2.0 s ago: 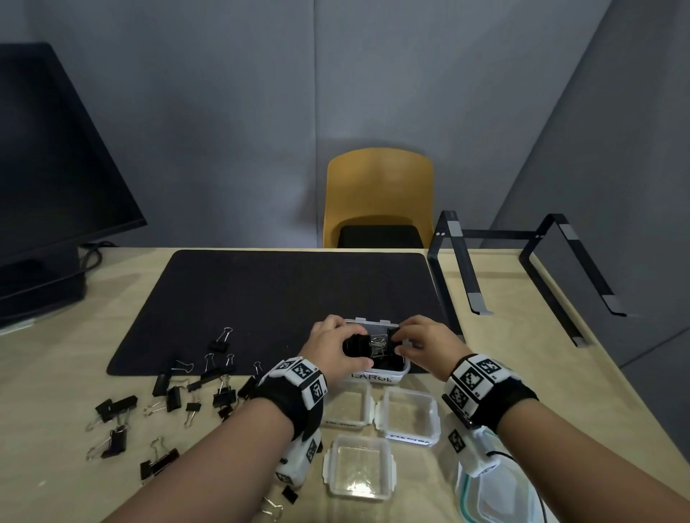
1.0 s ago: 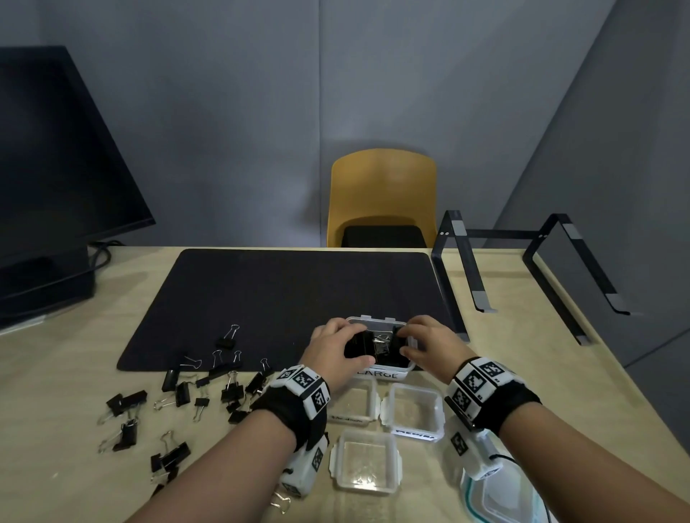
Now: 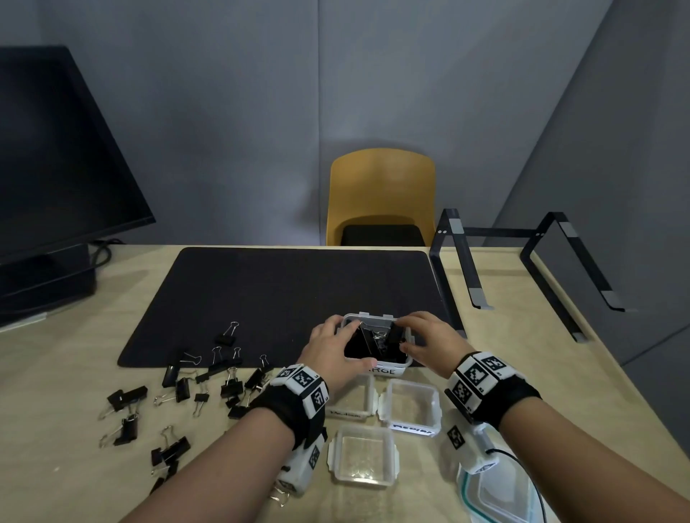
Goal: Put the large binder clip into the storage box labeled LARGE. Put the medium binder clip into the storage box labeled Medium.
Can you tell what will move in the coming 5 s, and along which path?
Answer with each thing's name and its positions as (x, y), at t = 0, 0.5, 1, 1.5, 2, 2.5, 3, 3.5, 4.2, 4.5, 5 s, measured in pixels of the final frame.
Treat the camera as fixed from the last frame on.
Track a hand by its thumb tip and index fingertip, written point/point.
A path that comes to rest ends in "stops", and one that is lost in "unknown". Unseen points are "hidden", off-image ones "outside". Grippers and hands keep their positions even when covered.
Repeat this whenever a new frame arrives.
medium black binder clip: hidden hidden hidden hidden (234, 399) (242, 405) (244, 400) (231, 383) (280, 375) (300, 376) (334, 383)
medium black binder clip: hidden hidden (287, 403) (288, 403) (292, 403) (289, 406) (291, 409) (286, 416) (361, 387) (363, 389) (355, 396)
left hand: (375, 358)/(356, 317) (321, 366)/(317, 341) (238, 414)/(247, 393) (205, 441)/(221, 410) (237, 412)/(241, 389) (249, 413)/(247, 387) (250, 406)/(245, 388) (236, 393)/(234, 375) (280, 381)/(285, 355) (301, 383)/(306, 359) (337, 390)/(346, 365)
right hand: (401, 343)/(393, 320) (373, 355)/(367, 335) (305, 403)/(299, 394) (285, 417)/(289, 393) (291, 403)/(298, 398) (287, 413)/(290, 392) (295, 409)/(294, 396) (292, 419)/(287, 403) (367, 395)/(360, 390) (368, 394)/(364, 392) (364, 394)/(361, 378)

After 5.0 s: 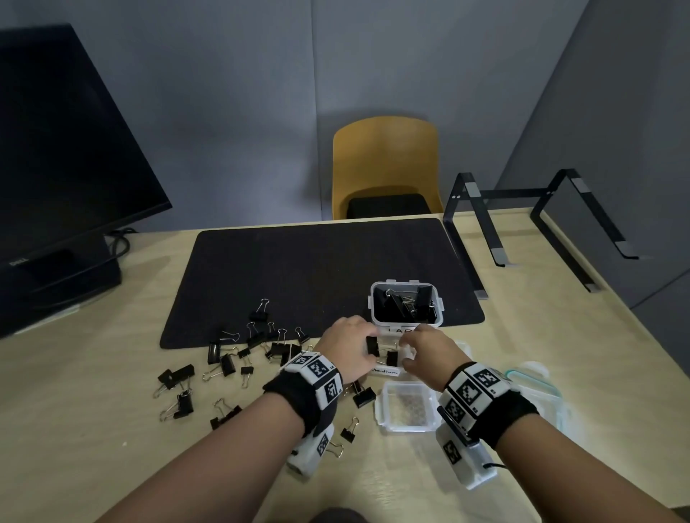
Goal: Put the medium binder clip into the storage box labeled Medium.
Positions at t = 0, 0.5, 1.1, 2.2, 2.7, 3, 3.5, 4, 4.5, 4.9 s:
medium black binder clip: hidden hidden (296, 351) (284, 332) (310, 327) (326, 328) (367, 347) stops
medium black binder clip: (325, 353) (325, 353) (325, 353) (337, 349) (394, 343) (399, 348) (397, 352) (392, 352) stops
left hand: (376, 352)/(382, 330) (376, 350)/(374, 347) (302, 351)/(307, 333) (281, 329)/(283, 323) (306, 326)/(317, 319) (326, 329)/(331, 319) (368, 337)/(370, 334) (375, 345)/(377, 333) (374, 343)/(374, 333) (341, 356)/(343, 341)
right hand: (402, 353)/(396, 340) (404, 354)/(398, 344) (353, 358)/(348, 346) (329, 355)/(328, 338) (379, 350)/(388, 335) (384, 353)/(389, 338) (403, 352)/(393, 339) (406, 347)/(395, 338) (404, 346)/(395, 338) (383, 343)/(378, 335)

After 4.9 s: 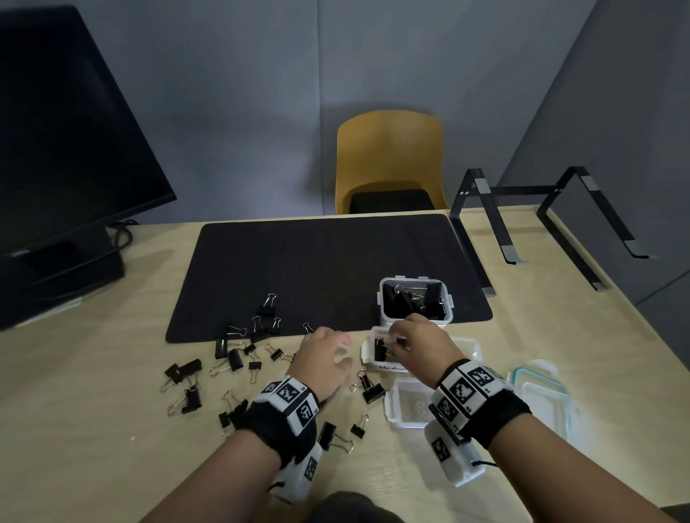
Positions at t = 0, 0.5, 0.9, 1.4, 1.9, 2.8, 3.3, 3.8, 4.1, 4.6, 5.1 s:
medium black binder clip: (266, 310) (266, 310) (265, 310) (271, 306) (306, 309) (380, 343) (380, 342) (381, 348) stops
medium black binder clip: (309, 347) (309, 347) (306, 350) (322, 334) (383, 328) (423, 342) (408, 351) stops
left hand: (351, 352)/(352, 337) (279, 346)/(281, 336) (265, 318)/(260, 310) (278, 314)/(262, 307) (309, 319)/(310, 310) (390, 346)/(387, 338) (382, 341)/(388, 322) (385, 339)/(381, 335) (382, 340)/(383, 344) (383, 341)/(380, 336) (377, 335)/(383, 334)
right hand: (394, 340)/(388, 331) (327, 352)/(321, 340) (308, 353)/(300, 343) (312, 344)/(315, 327) (377, 336)/(374, 327) (418, 350)/(416, 339) (417, 352)/(401, 343) (411, 345)/(400, 335) (406, 345)/(403, 341) (410, 345)/(406, 349) (409, 345)/(405, 336)

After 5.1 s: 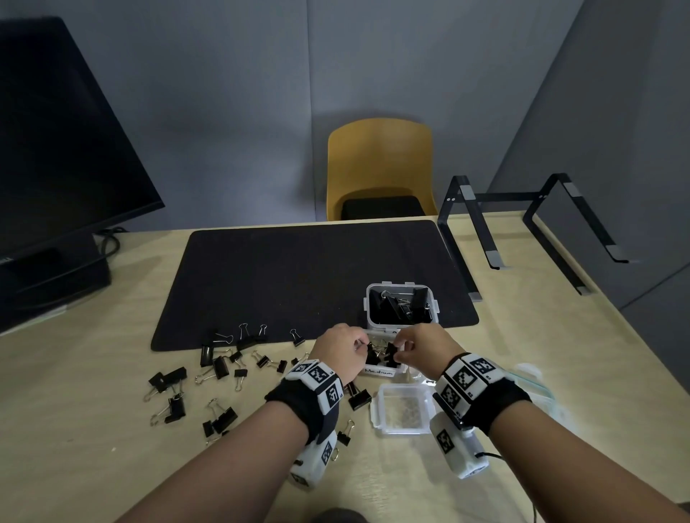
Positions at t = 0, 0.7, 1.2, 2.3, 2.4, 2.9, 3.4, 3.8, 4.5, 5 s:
medium black binder clip: (206, 356) (206, 356) (206, 356) (206, 356) (206, 356) (206, 356) (206, 356) (207, 353) (212, 357) (253, 344)
medium black binder clip: (302, 411) (302, 411) (302, 411) (302, 411) (302, 411) (302, 411) (302, 410) (303, 401) (307, 382) (354, 357)
left hand: (363, 341)/(369, 340) (366, 339)/(368, 345) (370, 340)/(370, 341) (370, 349)/(371, 335) (364, 349)/(366, 334) (281, 372)/(287, 366) (213, 385)/(215, 379) (206, 362)/(200, 340) (214, 363)/(212, 350) (260, 349)/(254, 335)
right hand: (395, 351)/(391, 341) (397, 358)/(390, 338) (402, 349)/(400, 331) (399, 348)/(395, 341) (396, 348)/(392, 339) (340, 369)/(336, 361) (293, 421)/(300, 395) (293, 409)/(298, 387) (298, 388)/(301, 372) (349, 366)/(350, 359)

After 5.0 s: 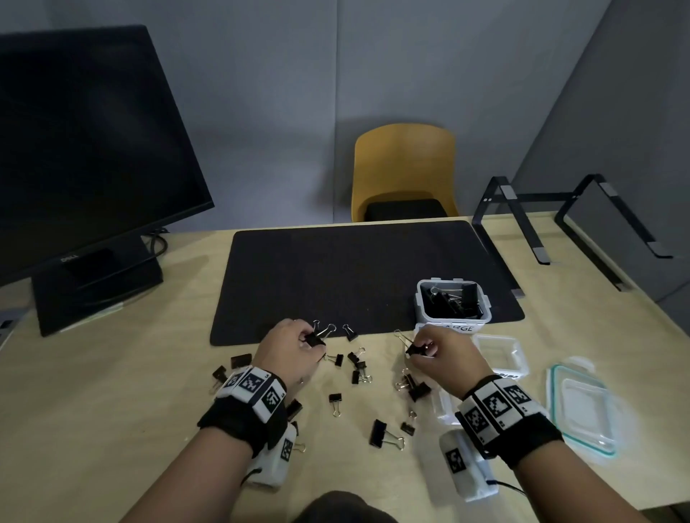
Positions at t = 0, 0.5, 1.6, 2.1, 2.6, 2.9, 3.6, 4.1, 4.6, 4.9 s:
medium black binder clip: (315, 338) (398, 335) (484, 354) stops
medium black binder clip: (416, 349) (507, 346) (501, 360) (506, 359) (505, 361) (505, 361) (505, 361) (505, 361) (505, 361) hidden
medium black binder clip: (378, 434) (378, 434) (378, 434) (378, 434) (378, 434) (378, 434) (379, 433) (398, 399) (460, 356) (477, 350)
medium black binder clip: (419, 391) (419, 391) (419, 391) (419, 391) (419, 391) (419, 391) (412, 384) (447, 368) (512, 351) (505, 354)
left hand: (323, 342)/(315, 329) (407, 340)/(399, 321) (501, 355)/(488, 346) (454, 364)/(455, 344) (342, 403)/(352, 386) (334, 423)/(343, 402) (381, 444)/(383, 404) (407, 408)/(401, 381) (468, 366)/(460, 340) (482, 356)/(476, 334)
right hand: (413, 357)/(414, 351) (510, 352)/(507, 348) (519, 357)/(508, 351) (502, 357)/(490, 346) (419, 412)/(407, 399) (397, 417)/(391, 400) (418, 391)/(412, 372) (444, 373)/(447, 366) (524, 354)/(510, 346) (523, 351)/(508, 342)

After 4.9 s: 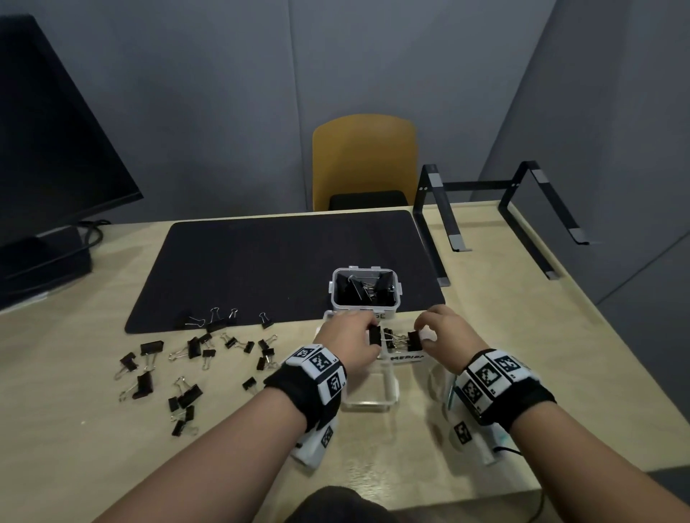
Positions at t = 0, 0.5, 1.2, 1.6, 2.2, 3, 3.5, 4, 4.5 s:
medium black binder clip: (375, 335) (392, 342) stops
medium black binder clip: (152, 347) (152, 347) (152, 347) (152, 347) (155, 348) (159, 346) (166, 343) (209, 317) (273, 330)
medium black binder clip: (216, 326) (216, 326) (216, 326) (216, 326) (216, 326) (219, 325) (233, 319) (291, 319) (391, 320)
left hand: (378, 342)/(379, 320) (395, 332)/(388, 320) (358, 335)/(358, 317) (253, 361)/(252, 342) (153, 356)/(156, 339) (154, 348)/(151, 341) (167, 346)/(165, 340) (205, 320)/(218, 306) (280, 335)/(277, 325)
right hand: (425, 337)/(414, 329) (421, 337)/(416, 332) (395, 337)/(390, 328) (307, 356)/(302, 345) (225, 338)/(223, 332) (215, 327)/(217, 316) (226, 323)/(232, 309) (284, 323)/(289, 317) (390, 325)/(387, 321)

